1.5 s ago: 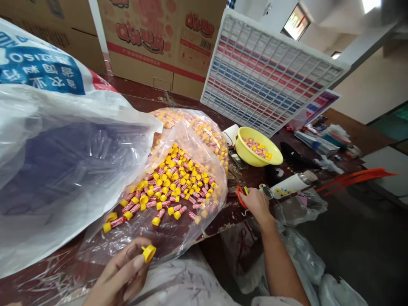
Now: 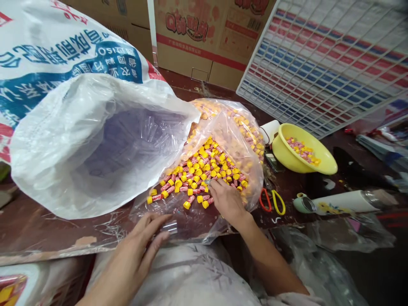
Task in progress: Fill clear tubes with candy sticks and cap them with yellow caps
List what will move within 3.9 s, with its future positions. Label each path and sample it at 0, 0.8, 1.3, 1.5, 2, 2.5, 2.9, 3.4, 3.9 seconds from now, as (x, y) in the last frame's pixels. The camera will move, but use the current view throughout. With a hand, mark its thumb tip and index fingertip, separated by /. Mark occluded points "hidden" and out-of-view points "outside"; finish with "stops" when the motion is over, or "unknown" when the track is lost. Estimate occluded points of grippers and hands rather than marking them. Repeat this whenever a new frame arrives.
open clear plastic bag of candy sticks: (203, 177) (203, 177) (203, 177) (203, 177) (202, 178) (195, 170) (199, 183) (198, 178) (198, 178)
clear tube with yellow cap: (168, 226) (161, 216) (161, 215) (160, 214) (163, 216) (160, 213) (162, 215) (165, 222) (181, 223)
pink candy stick with yellow cap: hidden (282, 166) (324, 137) hidden hidden hidden hidden hidden hidden
left hand: (165, 232)/(174, 218) (158, 219)/(163, 213) (159, 219)/(162, 212) (158, 219)/(160, 212) (159, 221)/(162, 213) (159, 220)/(163, 212) (160, 222)/(164, 211) (165, 230)/(166, 217) (188, 220)/(191, 215)
right hand: (208, 187)/(208, 193) (268, 165)/(275, 163) (332, 117)/(335, 120) unknown

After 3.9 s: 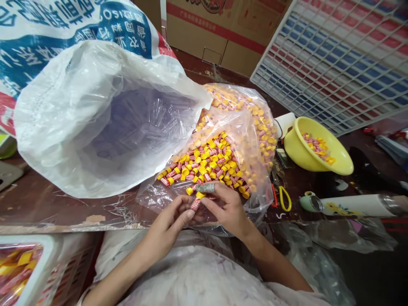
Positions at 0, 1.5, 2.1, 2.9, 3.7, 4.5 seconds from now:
clear tube with yellow cap: (189, 211) (178, 189) (179, 186) (180, 188) (180, 188) hidden
pink candy stick with yellow cap: (197, 201) (190, 195) (216, 196) (216, 196) hidden hidden
left hand: (196, 208)/(199, 204) (187, 198)/(186, 197) (182, 204)/(181, 190) (182, 207)/(180, 199) (180, 208)/(179, 196) (182, 208)/(184, 191)
right hand: (202, 199)/(198, 194) (201, 192)/(197, 186) (229, 183)/(227, 182) (224, 200)/(223, 199) (219, 131)/(220, 124) (223, 170)/(212, 163)

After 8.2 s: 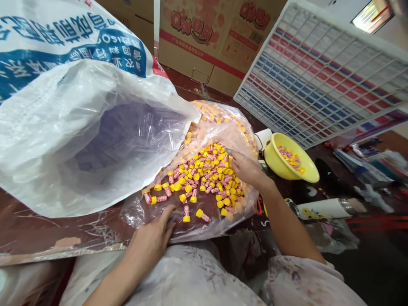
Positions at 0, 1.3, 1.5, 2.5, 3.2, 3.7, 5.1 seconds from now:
right hand: (235, 161)/(229, 156) (212, 176)/(204, 180) (198, 202)/(197, 208) (305, 134)/(303, 134) (235, 213)/(233, 215) (221, 163)/(206, 162) (244, 188)/(244, 185)

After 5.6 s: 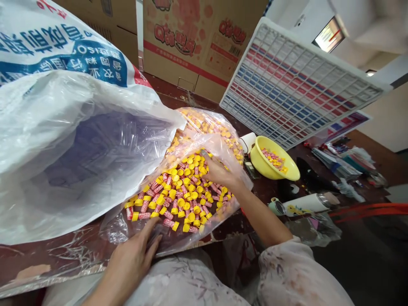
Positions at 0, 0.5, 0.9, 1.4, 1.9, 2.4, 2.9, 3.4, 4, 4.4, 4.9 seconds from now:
clear tube with yellow cap: hidden hidden hidden hidden hidden hidden hidden hidden hidden (150, 235) (146, 248)
left hand: (157, 234)/(157, 219) (156, 235)/(157, 221) (156, 235)/(157, 220) (156, 235)/(157, 220) (155, 234)/(159, 220) (155, 235)/(159, 221) (156, 233)/(158, 220) (158, 234)/(158, 220) (156, 235)/(151, 214) (147, 246)/(152, 235) (153, 246)/(154, 252)
right hand: (206, 176)/(205, 156) (173, 200)/(166, 183) (209, 177)/(213, 174) (206, 183)/(208, 178) (189, 172)/(193, 175) (197, 165)/(197, 163) (289, 133)/(289, 138) (188, 230)/(183, 232) (188, 217)/(184, 217) (184, 211)/(189, 214) (142, 271)/(147, 240)

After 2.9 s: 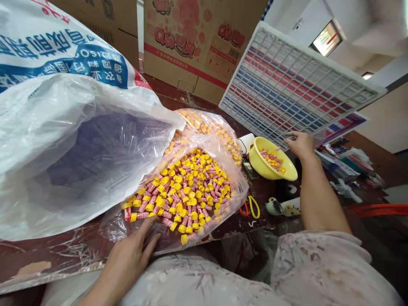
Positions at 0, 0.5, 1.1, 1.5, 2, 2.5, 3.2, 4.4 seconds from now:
clear tube with yellow cap: hidden hidden hidden (149, 233) (144, 245) (126, 249) (139, 248) hidden
left hand: (155, 232)/(156, 219) (156, 233)/(156, 219) (154, 233)/(149, 213) (145, 243)/(151, 233) (151, 243)/(152, 249) (140, 247)/(140, 249) (154, 243)/(157, 235) unknown
right hand: (286, 134)/(285, 139) (186, 228)/(181, 230) (186, 216)/(182, 216) (182, 210)/(187, 213) (140, 267)/(145, 237) (174, 227)/(179, 211) (169, 228)/(177, 223) (189, 230)/(183, 231)

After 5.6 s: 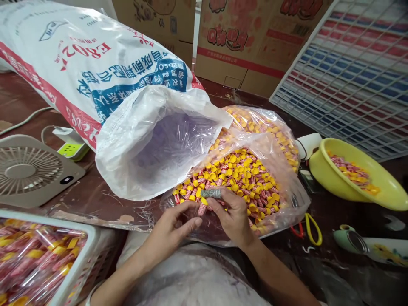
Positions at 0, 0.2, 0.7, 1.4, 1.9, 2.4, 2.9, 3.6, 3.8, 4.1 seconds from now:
clear tube with yellow cap: (196, 217) (198, 212) (191, 158) (181, 205) (171, 198) (189, 212) (195, 205) hidden hidden hidden
clear tube with yellow cap: hidden hidden hidden (193, 203) (190, 199) (205, 211) (205, 209) (181, 142) (173, 178) (188, 225)
clear tube: hidden hidden hidden hidden hidden hidden hidden hidden (187, 177) (204, 216)
pink candy stick with yellow cap: hidden hidden hidden hidden hidden hidden hidden (220, 212) (222, 208) (212, 198)
left hand: (204, 218)/(205, 213) (204, 215)/(202, 216) (192, 162)/(195, 160) (195, 209)/(197, 199) (190, 197)/(189, 185) (212, 218)/(206, 221) (217, 216)/(217, 207) (191, 147)/(186, 148) (188, 176)/(187, 177) (202, 217)/(206, 206)
right hand: (210, 196)/(206, 198) (191, 231)/(198, 200) (221, 202)/(225, 197) (226, 198)/(226, 197) (214, 213)/(218, 204) (194, 241)/(205, 194) (193, 222)/(206, 197) (224, 218)/(222, 213) (220, 210)/(220, 212) (217, 192)/(216, 188)

